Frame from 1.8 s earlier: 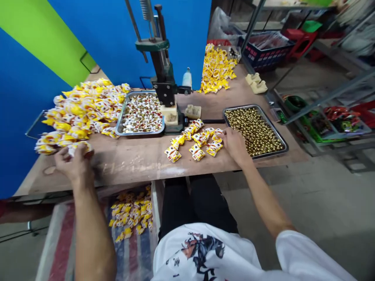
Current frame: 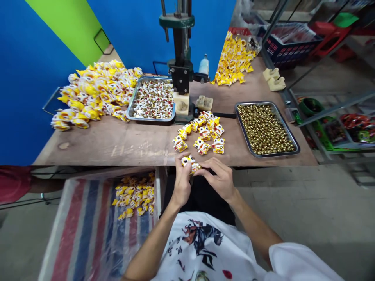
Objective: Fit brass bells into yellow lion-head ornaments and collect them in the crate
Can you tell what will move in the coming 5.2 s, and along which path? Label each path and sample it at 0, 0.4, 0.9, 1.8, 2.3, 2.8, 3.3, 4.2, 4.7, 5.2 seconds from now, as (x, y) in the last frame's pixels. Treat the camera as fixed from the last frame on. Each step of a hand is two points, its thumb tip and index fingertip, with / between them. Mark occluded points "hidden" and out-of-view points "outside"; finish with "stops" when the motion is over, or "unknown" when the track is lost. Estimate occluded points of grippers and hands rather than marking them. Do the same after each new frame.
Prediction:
yellow lion-head ornament: (190, 164) (190, 173) (181, 169) (160, 148) (151, 139) stops
yellow lion-head ornament: hidden hidden (210, 121) (212, 120) (203, 125) (197, 143) (178, 154) (169, 143) (183, 135) (184, 138)
small black-handled mallet: (223, 115) (223, 115) (223, 115) (223, 115) (223, 115) (223, 115) (216, 114) (218, 95) (215, 94) hidden
left hand: (188, 162)/(188, 155) (190, 174)/(192, 165) (179, 170)/(182, 162) unknown
right hand: (197, 171)/(196, 169) (198, 180)/(192, 177) (186, 177)/(179, 177) (213, 122)/(213, 117) (211, 121)/(212, 117) (205, 143)/(202, 137) (217, 115)/(215, 113) (220, 106)/(219, 100) (211, 108)/(218, 108) unknown

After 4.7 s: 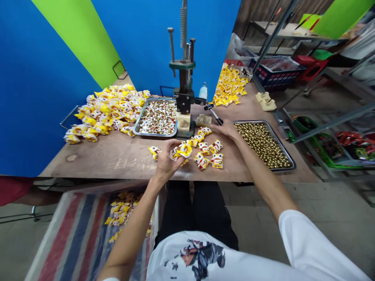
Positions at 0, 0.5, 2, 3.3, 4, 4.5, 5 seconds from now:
yellow lion-head ornament: (185, 150) (185, 153) (245, 183) (236, 167) stops
small black-handled mallet: (214, 114) hidden (270, 171) (239, 159) (257, 174) (263, 163) (260, 167)
beige mould block: (204, 121) hidden (252, 176) (235, 170) (241, 171) stops
left hand: (187, 156)/(179, 144) (192, 159)/(183, 144) (245, 187)/(245, 178) (234, 184)/(221, 168) (234, 171)/(228, 148) stops

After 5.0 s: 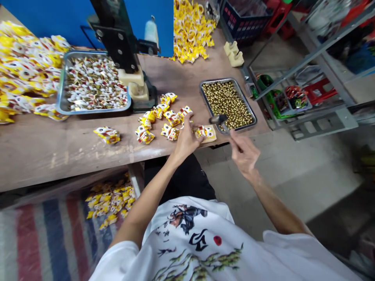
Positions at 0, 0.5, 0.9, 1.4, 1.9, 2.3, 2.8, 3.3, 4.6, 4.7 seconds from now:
yellow lion-head ornament: (204, 132) (202, 133) (201, 134) (204, 133) (204, 133) (205, 135) (205, 133) (207, 132) (187, 150) (186, 149)
small black-handled mallet: (226, 129) (229, 129) (218, 135) (220, 118) (193, 98) (194, 107) stops
left hand: (202, 139)/(195, 115) (202, 139)/(196, 115) (202, 139)/(198, 122) (198, 139)/(195, 128) (190, 133)/(194, 127) (191, 129)/(195, 129) (203, 137)/(200, 135) (199, 138)/(190, 138) (186, 155)/(175, 152) (183, 154)/(174, 150)
right hand: (229, 142)/(224, 133) (229, 144)/(226, 134) (226, 140)/(223, 132) (222, 125)/(221, 117) (192, 101)/(191, 101) (205, 139)/(199, 127) (205, 137)/(200, 128) (209, 136)/(205, 126) (186, 167)/(185, 137) (185, 164)/(186, 137)

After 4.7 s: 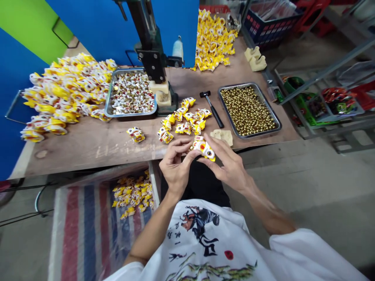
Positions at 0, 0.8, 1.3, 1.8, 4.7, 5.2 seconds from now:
yellow lion-head ornament: (203, 148) (184, 151) (160, 172) (154, 170) (185, 122) (197, 126)
yellow lion-head ornament: hidden (99, 115) (99, 115) (99, 115) (99, 115) (106, 119)
left hand: (200, 151)/(192, 147) (174, 152)/(172, 151) (151, 164)/(156, 159) (148, 165)/(148, 160) (96, 121)/(84, 115) (98, 123)/(93, 120)
right hand: (202, 161)/(205, 135) (186, 162)/(184, 147) (171, 168)/(164, 150) (156, 164)/(149, 158) (180, 129)/(176, 117) (216, 129)/(217, 118)

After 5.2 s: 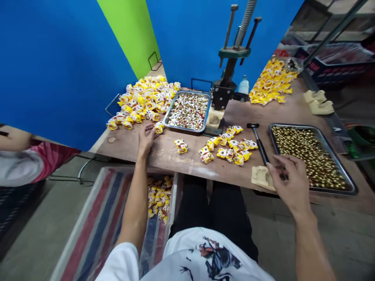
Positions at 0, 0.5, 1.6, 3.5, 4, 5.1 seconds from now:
yellow lion-head ornament: (158, 127) hidden (223, 171) (192, 145) stops
yellow lion-head ornament: hidden hidden hidden (146, 120) (221, 165) (227, 177)
right hand: (264, 166)/(268, 154) (284, 151)/(278, 146) (240, 181)/(235, 173) (278, 146)/(274, 144) (281, 154)/(287, 149) (232, 189)/(235, 183)

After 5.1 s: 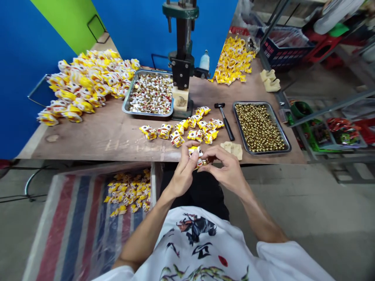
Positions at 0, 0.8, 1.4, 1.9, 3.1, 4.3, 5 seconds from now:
yellow lion-head ornament: (148, 132) (148, 132) (148, 132) (148, 132) (148, 132) (169, 134) (155, 148)
yellow lion-head ornament: (197, 156) (190, 132) (195, 135) (195, 135) hidden hidden hidden
yellow lion-head ornament: hidden hidden (104, 107) (158, 127) (197, 146) (179, 141) hidden
bunch of yellow lion-head ornaments: hidden (179, 130) (179, 130) (179, 130) (179, 130) (179, 131) (172, 136)
left hand: (198, 151)/(198, 146) (101, 121)/(100, 117) (114, 110)/(98, 107) (160, 126)/(162, 120) unknown
right hand: (199, 165)/(202, 160) (186, 128)/(193, 128) (210, 123)/(210, 125) (242, 127)/(239, 126) (209, 156)/(204, 146) (175, 149)/(179, 125) unknown

